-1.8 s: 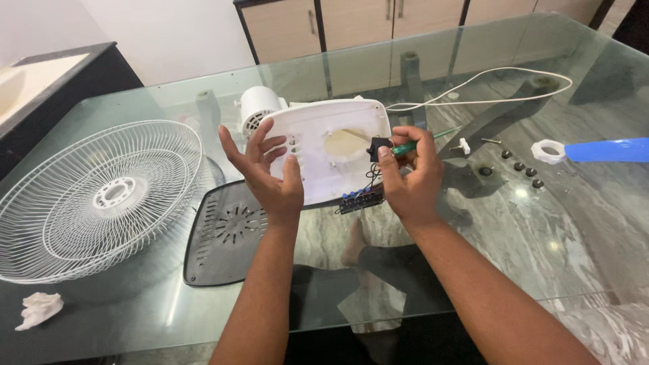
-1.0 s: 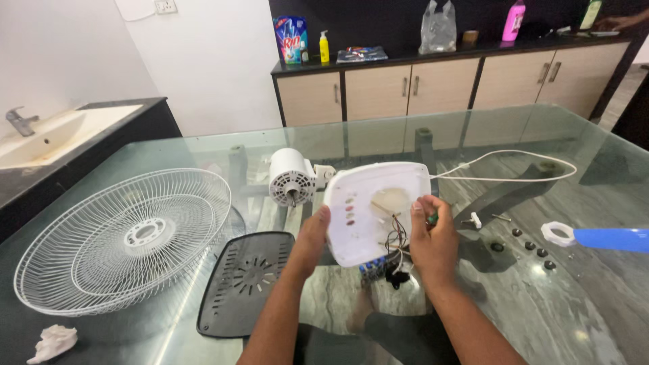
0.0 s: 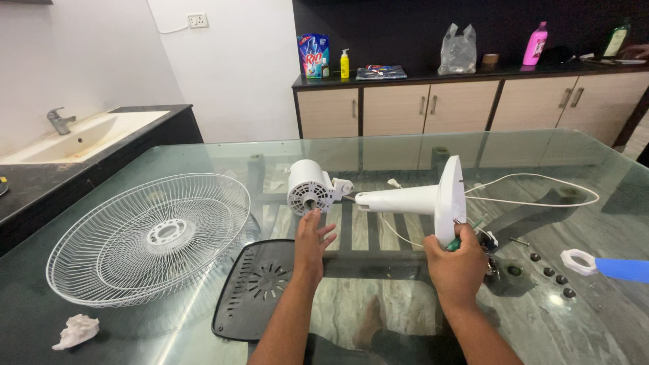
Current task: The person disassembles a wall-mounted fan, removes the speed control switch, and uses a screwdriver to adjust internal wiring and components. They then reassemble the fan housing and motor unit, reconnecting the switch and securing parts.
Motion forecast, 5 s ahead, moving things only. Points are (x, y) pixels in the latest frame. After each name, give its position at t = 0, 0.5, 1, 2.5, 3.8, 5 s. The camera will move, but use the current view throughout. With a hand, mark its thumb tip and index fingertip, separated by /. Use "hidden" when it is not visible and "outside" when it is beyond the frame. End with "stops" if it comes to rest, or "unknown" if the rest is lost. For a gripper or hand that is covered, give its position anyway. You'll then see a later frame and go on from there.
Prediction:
white fan base with stand: (444, 201) (455, 202) (424, 202) (435, 198) stops
white fan motor housing: (309, 188) (309, 188) (309, 188) (310, 180) (312, 196) (304, 204)
green screwdriver: (453, 244) (471, 242) (426, 239) (392, 237) (411, 242) (422, 226)
left hand: (314, 213)/(318, 210) (311, 213)/(305, 206) (313, 214)/(316, 209) (348, 195)/(348, 173) (312, 231)/(317, 221) (293, 209)/(290, 202)
right hand: (432, 237)/(444, 236) (443, 224)/(462, 232) (398, 235)/(410, 234) (376, 231)/(370, 227) (392, 235)/(386, 218) (406, 222)/(407, 203)

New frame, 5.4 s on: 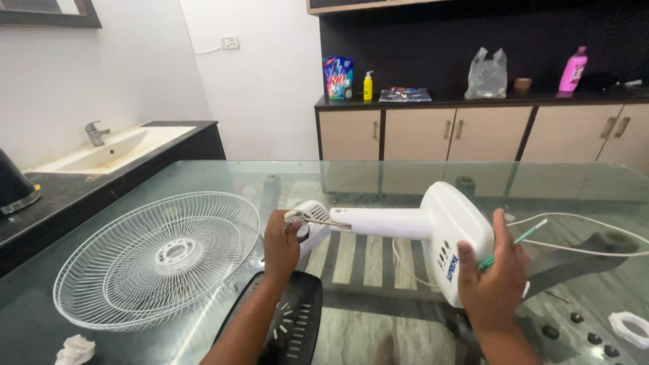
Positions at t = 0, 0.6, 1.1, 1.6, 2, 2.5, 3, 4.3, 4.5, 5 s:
white fan base with stand: (449, 231) (456, 204) (463, 212) (443, 212) (439, 214) (432, 212) stops
white fan motor housing: (308, 223) (337, 191) (369, 237) (392, 294) (392, 293) (390, 287) (382, 278) (394, 273) stops
green screwdriver: (504, 250) (479, 244) (490, 253) (486, 250) (493, 243) (541, 244) (408, 236) (395, 306) (393, 306) (390, 298)
left hand: (298, 220)/(293, 215) (325, 175)/(321, 173) (350, 195)/(351, 197) (360, 231)/(367, 228) (352, 243)/(357, 237) (358, 258)/(361, 237) (363, 257)/(352, 231) (361, 262)/(355, 253) (363, 264)/(357, 251) (362, 268)/(361, 261)
right hand: (457, 240)/(502, 210) (447, 236)/(474, 233) (469, 239)/(483, 235) (470, 238)/(478, 229) (479, 233)/(497, 220) (531, 229)/(532, 222) (395, 247)/(394, 234) (418, 319)/(408, 308) (416, 326)/(408, 311) (406, 313)/(395, 303)

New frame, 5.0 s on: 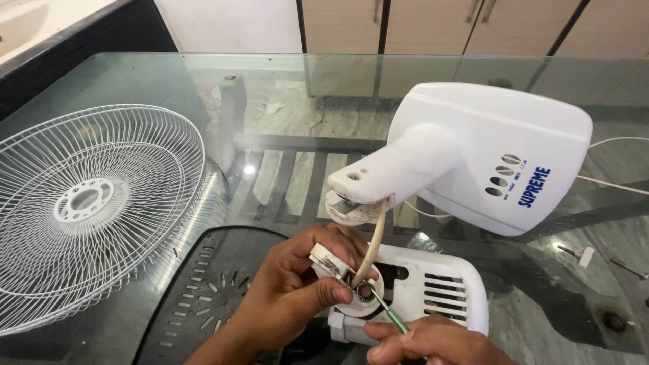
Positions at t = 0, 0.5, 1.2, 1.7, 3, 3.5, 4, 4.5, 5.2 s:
white fan motor housing: (414, 296) (405, 290) (407, 301) (406, 290) outside outside outside outside outside
green screwdriver: (399, 322) (426, 318) (449, 337) (397, 312) (423, 300) (418, 293) (432, 288) (496, 350) (460, 332)
left hand: (352, 290)/(351, 265) (354, 300)/(350, 274) (355, 311)/(354, 282) (345, 278)/(345, 257) (335, 294)/(356, 278) (354, 318)/(387, 298) (363, 349)/(404, 318) outside/(399, 306) outside/(395, 300)
right hand: (429, 360)/(408, 332) (443, 318)/(436, 340) (453, 311)/(444, 309) (422, 326)/(447, 308) (380, 338)/(384, 307) (382, 338)/(382, 308) (421, 300)/(417, 272) (496, 344)/(493, 315) (453, 313)/(453, 315)

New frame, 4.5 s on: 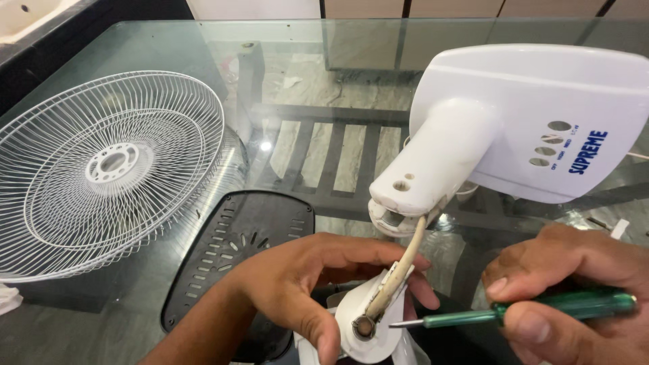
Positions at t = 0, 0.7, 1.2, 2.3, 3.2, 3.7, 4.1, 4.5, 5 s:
white fan motor housing: (363, 340) (359, 345) (359, 340) (404, 358) (417, 256) (421, 255) (419, 255) (434, 269) (440, 281)
green screwdriver: (512, 312) (475, 296) (449, 286) (591, 176) (560, 194) (501, 207) (499, 198) (523, 199) (585, 262)
left hand: (326, 343)/(417, 266) (346, 321)/(412, 262) (337, 333)/(414, 259) (385, 311)/(391, 253) (370, 226)/(347, 182) (336, 261)/(335, 220) (343, 285)/(347, 207) (375, 332)/(380, 208) (373, 323)/(387, 201)
right hand: (512, 306)/(511, 280) (470, 278)/(469, 281) (470, 270)/(446, 276) (567, 183)/(569, 154) (529, 207)/(508, 181) (440, 273)/(458, 194) (436, 274)/(455, 193) (470, 241)/(478, 182) (588, 252)/(551, 221)

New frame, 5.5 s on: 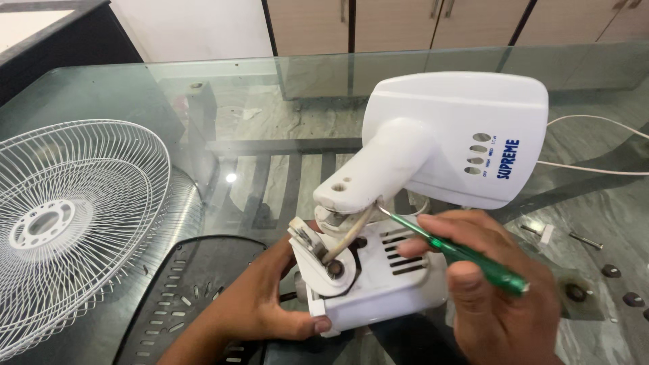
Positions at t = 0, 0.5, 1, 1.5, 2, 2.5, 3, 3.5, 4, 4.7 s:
white fan base with stand: (444, 142) (444, 142) (444, 142) (444, 142) (463, 145) (427, 144) (407, 147) (401, 159) (392, 169) (392, 169)
white fan motor housing: (377, 279) (385, 287) (372, 292) (373, 286) (347, 245) (339, 232) (338, 232) (303, 218) stops
green screwdriver: (451, 249) (470, 279) (467, 277) (550, 222) (571, 202) (481, 217) (479, 225) (447, 236) (566, 153) hidden
left hand: (323, 328)/(326, 224) (328, 347)/(336, 231) (319, 333)/(324, 223) (315, 283)/(303, 212) (279, 221)/(285, 211) (271, 210)/(278, 222) (313, 266)/(257, 214) (252, 215)/(203, 180) (269, 222)/(226, 187) (287, 226)/(251, 183)
right hand: (457, 258)/(427, 224) (470, 262)/(449, 260) (461, 271)/(457, 252) (521, 213)/(526, 185) (529, 184)/(543, 182) (459, 205)/(458, 207) (435, 220)/(438, 214) (393, 255)/(394, 235) (549, 200)/(520, 176) (567, 207)/(588, 211)

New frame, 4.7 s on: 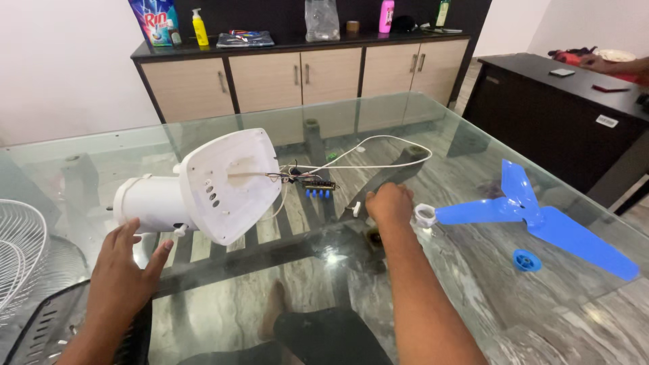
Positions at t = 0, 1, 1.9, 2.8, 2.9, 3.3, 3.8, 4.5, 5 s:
white fan base with stand: (230, 185) (230, 185) (230, 185) (230, 185) (230, 185) (220, 188) (215, 200) stops
speed switch with blue buttons: (319, 188) (319, 188) (319, 188) (319, 188) (319, 188) (310, 190) (311, 189) (325, 227) (327, 231)
left hand: (168, 244)/(132, 219) (169, 247)/(135, 221) (170, 248)/(138, 221) (170, 249)/(138, 223) (171, 242)/(139, 215) (193, 196)/(151, 176) (173, 223)/(160, 207) (175, 228)/(157, 210) (177, 227)/(159, 207)
right hand: (368, 193)/(382, 193) (377, 189)/(392, 191) (382, 158)/(404, 153) (350, 161)/(386, 135) (331, 171)/(360, 144) (330, 175)/(325, 170) (323, 179)/(324, 166) (312, 182)/(315, 183) (308, 204)/(308, 196)

